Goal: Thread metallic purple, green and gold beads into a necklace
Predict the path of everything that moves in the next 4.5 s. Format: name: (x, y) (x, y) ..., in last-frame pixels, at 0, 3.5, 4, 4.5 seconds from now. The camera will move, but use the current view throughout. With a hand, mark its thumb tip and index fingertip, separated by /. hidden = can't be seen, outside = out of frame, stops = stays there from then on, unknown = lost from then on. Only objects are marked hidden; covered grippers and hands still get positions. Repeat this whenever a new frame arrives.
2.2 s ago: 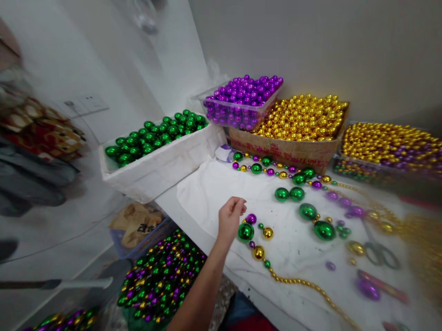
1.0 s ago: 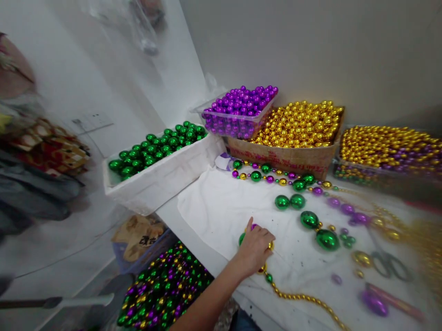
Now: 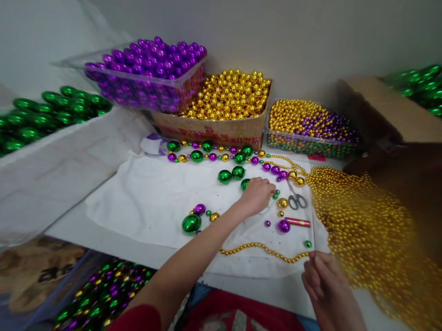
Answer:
long beading needle: (313, 232) hidden hidden (278, 247)
left hand: (271, 194)/(274, 198) (253, 205)/(256, 206) stops

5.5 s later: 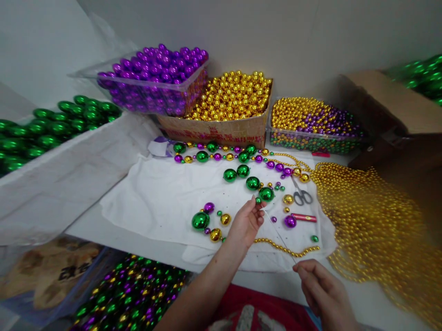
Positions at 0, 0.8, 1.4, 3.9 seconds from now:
long beading needle: (285, 245) (285, 246) (284, 245) (293, 236)
small green bead: (258, 200) (257, 202) (256, 204) (299, 256)
large purple bead: (290, 222) (290, 222) (290, 222) (270, 211)
left hand: (256, 197)/(259, 202) (254, 199)/(261, 201) (253, 198)/(260, 203) (267, 206)/(269, 207)

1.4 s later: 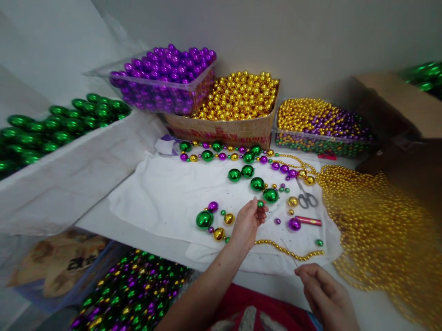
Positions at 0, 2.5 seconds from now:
long beading needle: (288, 246) (298, 238)
small green bead: (260, 204) (304, 259)
large purple bead: (294, 223) (274, 211)
left hand: (258, 198)/(264, 204) (271, 206)/(273, 208)
right hand: (299, 271)/(297, 278) (309, 273)/(302, 273)

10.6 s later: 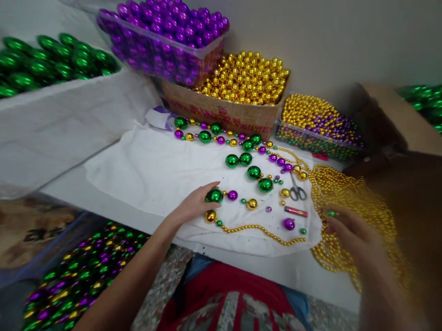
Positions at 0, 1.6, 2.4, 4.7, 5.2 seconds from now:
small green bead: (331, 213) (285, 203) stops
small purple bead: (268, 209) (268, 209) hidden (254, 184) (288, 221)
left hand: (221, 205)/(222, 183) (254, 213)/(259, 201) (275, 209)/(277, 209) (254, 184)/(258, 184) (290, 212)/(290, 218)

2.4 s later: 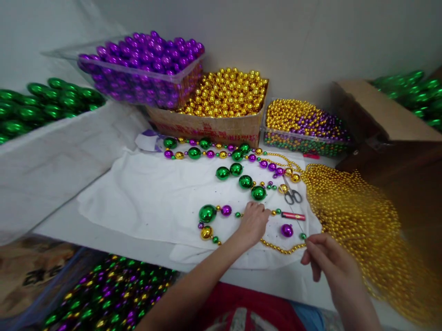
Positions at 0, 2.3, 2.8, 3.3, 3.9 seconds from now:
long beading needle: (298, 220) hidden hidden hidden (312, 227)
small purple bead: hidden (240, 197) (276, 232) (265, 230) (252, 228)
left hand: (269, 218)/(270, 217) (240, 197)/(244, 196) (275, 223)/(278, 227) (300, 241)/(315, 248) (282, 227)/(285, 222)

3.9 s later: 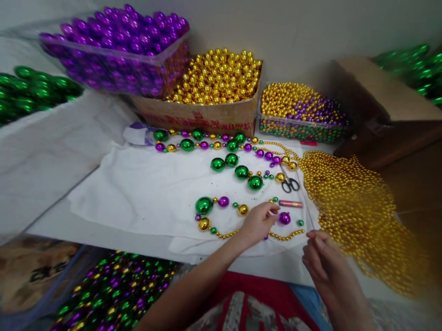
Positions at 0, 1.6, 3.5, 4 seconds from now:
long beading needle: (309, 214) hidden hidden (257, 217)
large green bead: (255, 183) (251, 191) (222, 182) (229, 186)
left hand: (278, 216)/(282, 210) (258, 192)/(253, 179) (218, 184)/(221, 172) (228, 191)/(227, 178)
right hand: (315, 240)/(307, 237) (297, 229)/(291, 222) unknown

